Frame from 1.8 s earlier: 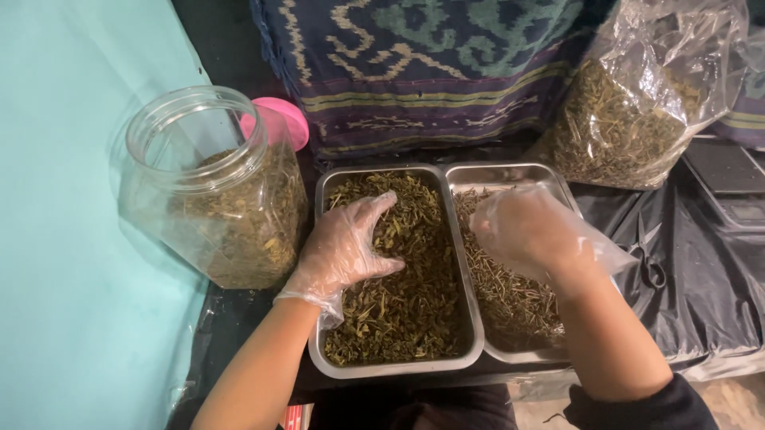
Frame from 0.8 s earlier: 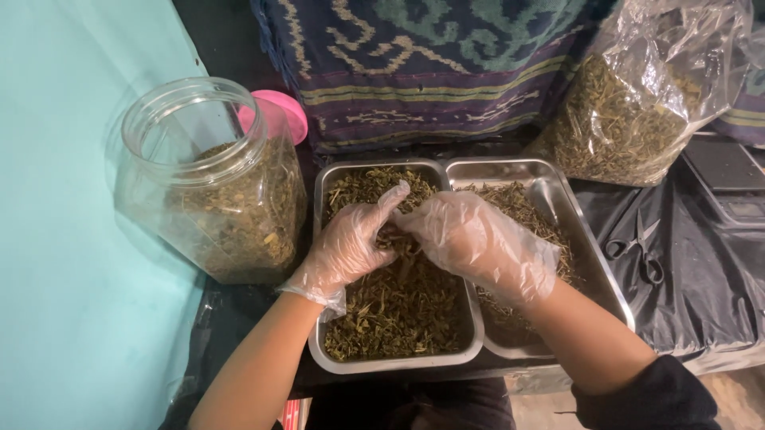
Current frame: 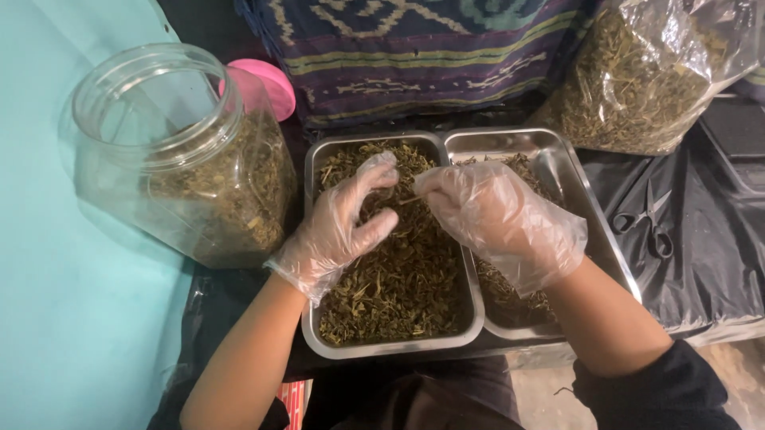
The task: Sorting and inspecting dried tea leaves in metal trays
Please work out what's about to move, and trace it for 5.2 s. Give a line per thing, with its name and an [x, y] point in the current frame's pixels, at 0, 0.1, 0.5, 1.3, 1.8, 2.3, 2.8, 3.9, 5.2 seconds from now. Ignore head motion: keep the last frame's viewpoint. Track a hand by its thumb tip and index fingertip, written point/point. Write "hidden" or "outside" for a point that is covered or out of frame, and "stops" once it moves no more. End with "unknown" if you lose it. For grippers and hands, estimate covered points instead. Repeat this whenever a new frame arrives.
handful of dried tea leaves: hidden hidden hidden hidden hidden hidden [389, 211] [381, 178] [381, 193]
left hand: [394, 219]/[391, 166] [404, 236]/[397, 170] [391, 196]/[389, 159] [401, 248]/[389, 166] [402, 243]/[388, 145] [410, 243]/[395, 174] [408, 236]/[400, 185] [401, 189]/[393, 153] [360, 160]/[401, 177]
right hand: [435, 196]/[419, 194] [435, 189]/[422, 191] [473, 163]/[453, 165] [421, 197]/[410, 191] [422, 185]/[397, 167] [464, 169]/[428, 163] [410, 206]/[399, 212] [446, 182]/[442, 189] [394, 216]/[396, 232]

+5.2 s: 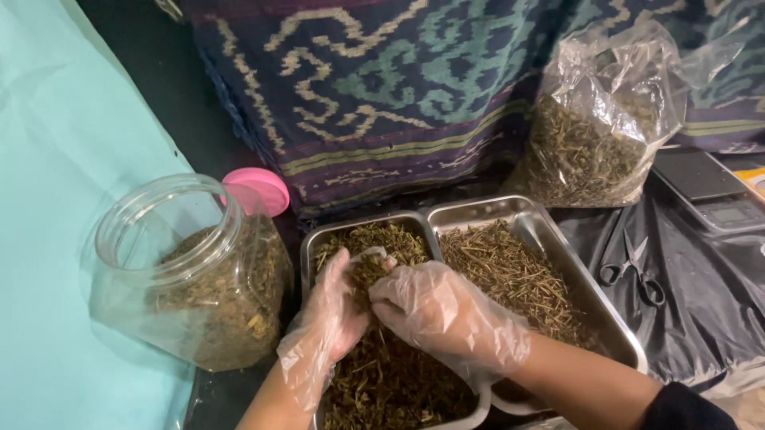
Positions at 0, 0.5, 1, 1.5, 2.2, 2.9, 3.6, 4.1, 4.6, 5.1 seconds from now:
handful of dried tea leaves: [368, 277] [370, 280] [377, 289] [378, 287] [357, 281] stops
thin pale tea stem: hidden hidden hidden hidden hidden hidden hidden [381, 321] [406, 296] hidden
left hand: [346, 249]/[385, 260] [350, 251]/[388, 253] [346, 249]/[393, 252] [346, 249]/[388, 253] [341, 252]/[366, 249] [345, 255]/[377, 254] [342, 254]/[367, 250] stops
right hand: [379, 301]/[384, 315] [385, 298]/[389, 283] [399, 283]/[392, 284] [426, 270]/[394, 260] [451, 272]/[432, 271] [425, 279]/[421, 286] [426, 293]/[389, 288] [393, 302]/[387, 300] [436, 283]/[424, 292] [433, 279]/[413, 259]

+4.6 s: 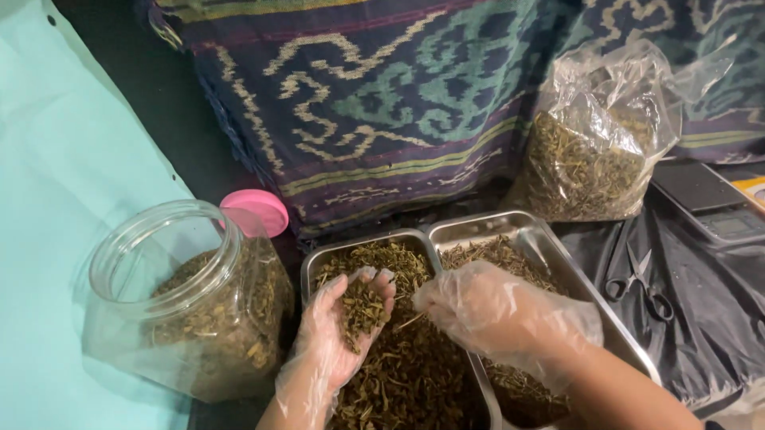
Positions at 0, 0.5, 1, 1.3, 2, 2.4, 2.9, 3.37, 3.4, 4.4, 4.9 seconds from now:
handful of dried tea leaves: [361, 311] [358, 311] [359, 312] [357, 312] [360, 316] [359, 318] [365, 318] [367, 326] [369, 328] [372, 333] [375, 333]
left hand: [344, 279]/[367, 276] [346, 278]/[367, 278] [345, 280]/[364, 280] [345, 280]/[365, 279] [350, 283]/[374, 282] [349, 283]/[377, 284] [352, 281]/[384, 286] [356, 280]/[395, 281] [356, 280]/[395, 281] [360, 281]/[403, 290] [362, 280]/[403, 291]
right hand: [440, 306]/[428, 316] [437, 303]/[416, 282] [409, 300]/[384, 293] [422, 295]/[402, 289] [388, 335]/[397, 339] [411, 318]/[416, 332] [400, 341]/[405, 331] [405, 316]/[400, 322] [400, 318]/[396, 323] [414, 315]/[386, 306] [380, 323]/[356, 318]

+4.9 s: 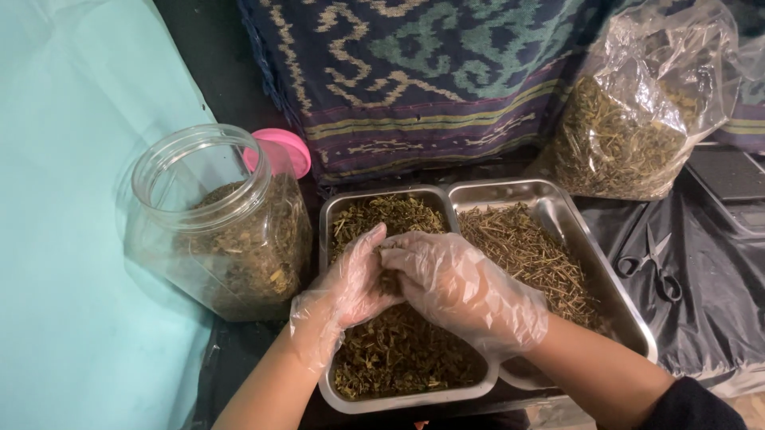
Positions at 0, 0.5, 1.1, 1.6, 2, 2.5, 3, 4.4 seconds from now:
right hand: [401, 263]/[378, 256] [396, 278]/[378, 272] [404, 289]/[397, 296] [417, 258]/[404, 266] [438, 254]/[424, 253] [432, 262]/[418, 246] [419, 268]/[406, 255] [408, 275]/[405, 272]

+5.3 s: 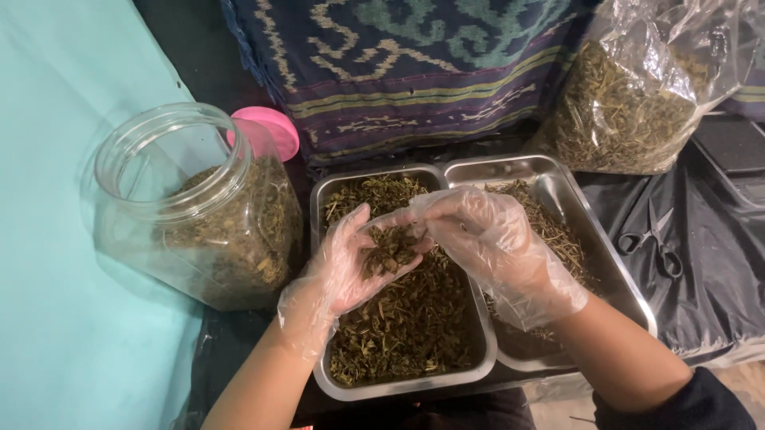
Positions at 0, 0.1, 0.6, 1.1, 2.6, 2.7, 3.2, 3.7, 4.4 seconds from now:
handful of dried tea leaves: [390, 250] [390, 249] [381, 245] [367, 240] [369, 241] [367, 241] [371, 244] [381, 253] [376, 250]
left hand: [369, 206]/[412, 218] [369, 207]/[412, 218] [361, 203]/[399, 212] [348, 199]/[374, 208] [349, 199]/[390, 208] [350, 199]/[390, 210] [352, 203]/[392, 209] [363, 205]/[412, 218] [358, 204]/[406, 216]
right hand: [425, 231]/[413, 221] [421, 229]/[408, 218] [443, 225]/[427, 214] [429, 257]/[417, 258] [423, 276]/[417, 272] [416, 276]/[418, 278] [425, 274]/[419, 277] [474, 226]/[464, 236] [454, 225]/[456, 230]

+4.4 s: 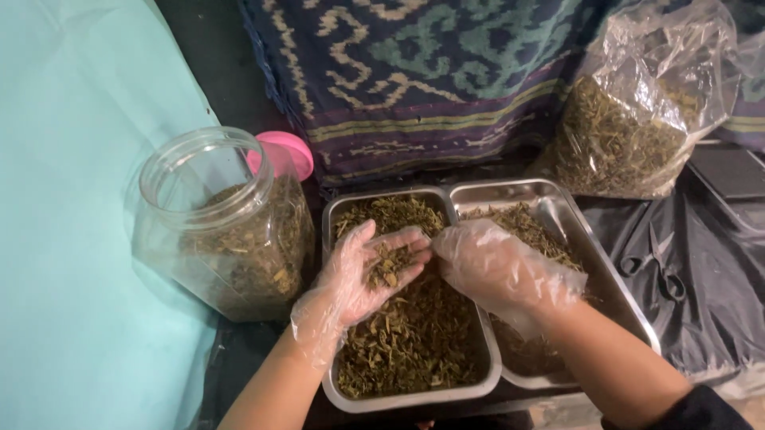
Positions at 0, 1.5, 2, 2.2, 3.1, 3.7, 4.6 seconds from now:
handful of dried tea leaves: [387, 265] [390, 279] [386, 284] [386, 284] [397, 279] stops
left hand: [372, 222]/[415, 234] [383, 226]/[428, 247] [383, 228]/[425, 252] [383, 228]/[422, 249] [386, 228]/[427, 250] [381, 231]/[417, 252] [380, 226]/[429, 252]
right hand: [461, 244]/[463, 249] [408, 264]/[389, 255] [404, 287]/[384, 266] [402, 284]/[392, 270] [417, 276]/[410, 268] [410, 286]/[408, 274] [419, 261]/[411, 258]

